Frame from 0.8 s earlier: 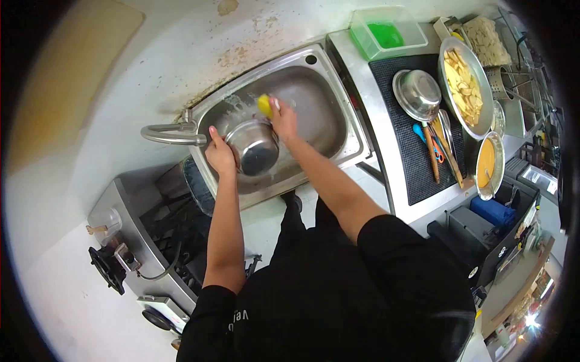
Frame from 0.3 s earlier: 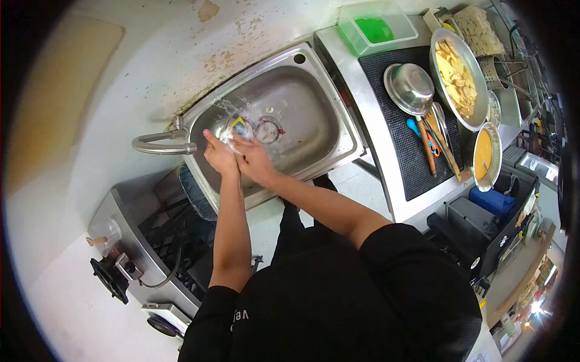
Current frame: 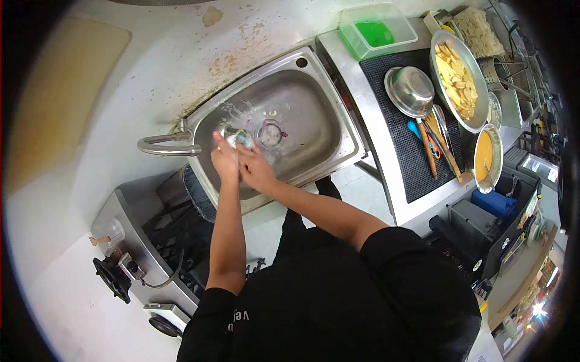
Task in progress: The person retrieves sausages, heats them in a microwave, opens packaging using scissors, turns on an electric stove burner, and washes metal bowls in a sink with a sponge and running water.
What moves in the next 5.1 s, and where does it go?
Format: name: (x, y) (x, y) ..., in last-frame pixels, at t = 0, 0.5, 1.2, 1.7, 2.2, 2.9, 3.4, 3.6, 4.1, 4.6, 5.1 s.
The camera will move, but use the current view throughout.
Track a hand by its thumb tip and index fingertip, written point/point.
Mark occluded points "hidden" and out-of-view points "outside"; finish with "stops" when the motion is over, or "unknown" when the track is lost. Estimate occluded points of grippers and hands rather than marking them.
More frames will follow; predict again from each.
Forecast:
small stainless steel bowl: (236, 142) (234, 142) (240, 159) (250, 145) (231, 135) (244, 147) (261, 148) (251, 149) (250, 145) (236, 173) (247, 151)
yellow and green sponge: (242, 139) (240, 127) (245, 181) (240, 170) (283, 103) (441, 15) stops
left hand: (220, 132)/(235, 151) (225, 139)/(235, 145) (222, 158)/(222, 153) (226, 149)/(227, 147) (213, 133)/(205, 134) (219, 151)/(218, 155) (235, 151)/(237, 153) (227, 154)/(232, 155) (228, 132)/(226, 135) (209, 157)/(220, 156) (218, 145)/(230, 143)
right hand: (238, 157)/(233, 151) (248, 134)/(247, 124) (255, 186)/(247, 172) (245, 168)/(245, 163) (300, 102)/(292, 103) (383, 9)/(375, 4) (186, 131)/(180, 126) (199, 134)/(188, 128) (240, 162)/(238, 156) (216, 151)/(216, 139) (226, 144)/(233, 140)

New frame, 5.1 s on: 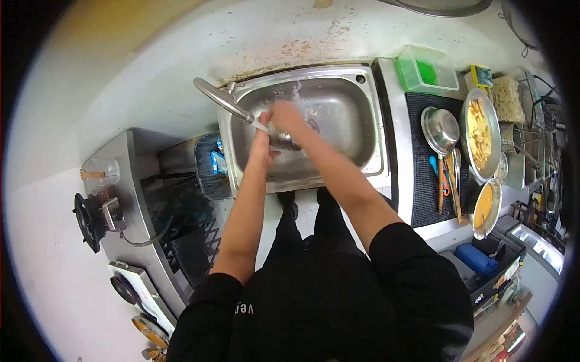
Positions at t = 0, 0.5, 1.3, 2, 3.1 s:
small stainless steel bowl: (284, 135) (278, 124) (286, 128) (303, 126) (277, 122)
left hand: (260, 118)/(270, 121) (262, 131)/(259, 124) (263, 132)/(264, 130) (310, 114)/(300, 108) (238, 95)/(242, 92)
right hand: (266, 121)/(273, 121) (284, 155)/(277, 149) (283, 161)/(276, 152) (302, 119)/(298, 115) (280, 111)/(279, 109)

